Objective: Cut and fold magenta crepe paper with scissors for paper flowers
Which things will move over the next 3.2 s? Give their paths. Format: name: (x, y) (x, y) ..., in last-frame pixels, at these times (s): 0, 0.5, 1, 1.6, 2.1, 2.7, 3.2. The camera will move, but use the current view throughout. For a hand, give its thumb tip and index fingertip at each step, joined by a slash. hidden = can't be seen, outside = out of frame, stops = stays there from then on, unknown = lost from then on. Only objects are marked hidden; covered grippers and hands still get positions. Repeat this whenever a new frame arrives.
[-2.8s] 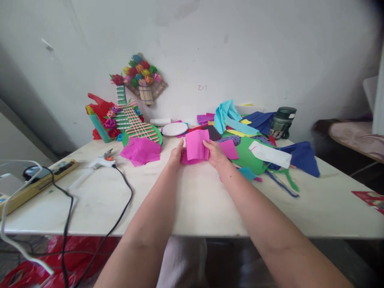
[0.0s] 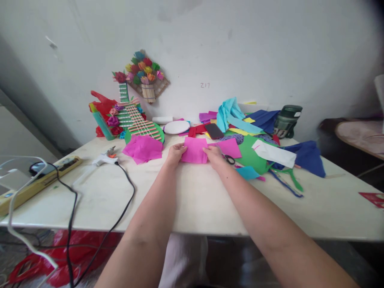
left hand: (190, 147)/(189, 143) (187, 148)/(182, 138) (184, 149)/(184, 143) (184, 150)/(183, 144) (183, 151)/(182, 144) (183, 152)/(182, 145) (181, 154)/(180, 147)

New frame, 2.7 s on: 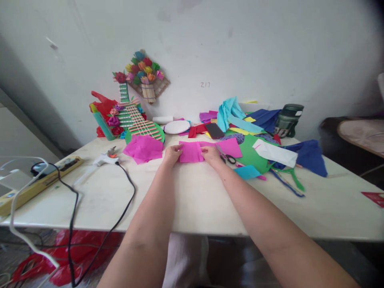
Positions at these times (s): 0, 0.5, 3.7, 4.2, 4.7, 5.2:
magenta crepe paper strip: (195, 151) (196, 151) (193, 152) (204, 150) stops
right hand: (202, 153)/(198, 150) (205, 151)/(200, 149) (194, 158)/(194, 147) (182, 161)/(181, 152) (180, 164)/(182, 153) unknown

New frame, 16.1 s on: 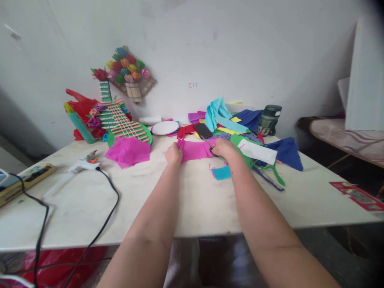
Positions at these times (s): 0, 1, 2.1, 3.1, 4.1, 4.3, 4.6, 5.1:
magenta crepe paper strip: (196, 150) (194, 148) (188, 146) (187, 148) (186, 147) (182, 147) (180, 144) (180, 143)
black-handled scissors: hidden (213, 139) (202, 140) (200, 139) (199, 137) (190, 140) (186, 144) (188, 145)

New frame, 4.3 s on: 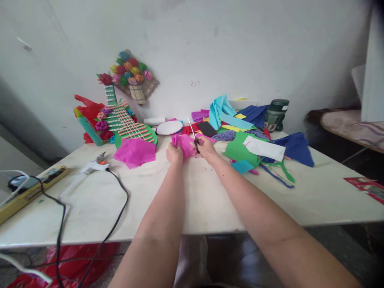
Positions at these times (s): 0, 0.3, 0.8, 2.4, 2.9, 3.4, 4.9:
black-handled scissors: (194, 138) (191, 143) (193, 144) (195, 156) (192, 154) stops
right hand: (191, 142)/(192, 139) (184, 143)/(186, 142) (186, 146)/(188, 144) (193, 151)/(191, 164) (184, 153)/(189, 161) (182, 156)/(190, 162) (183, 156)/(191, 161)

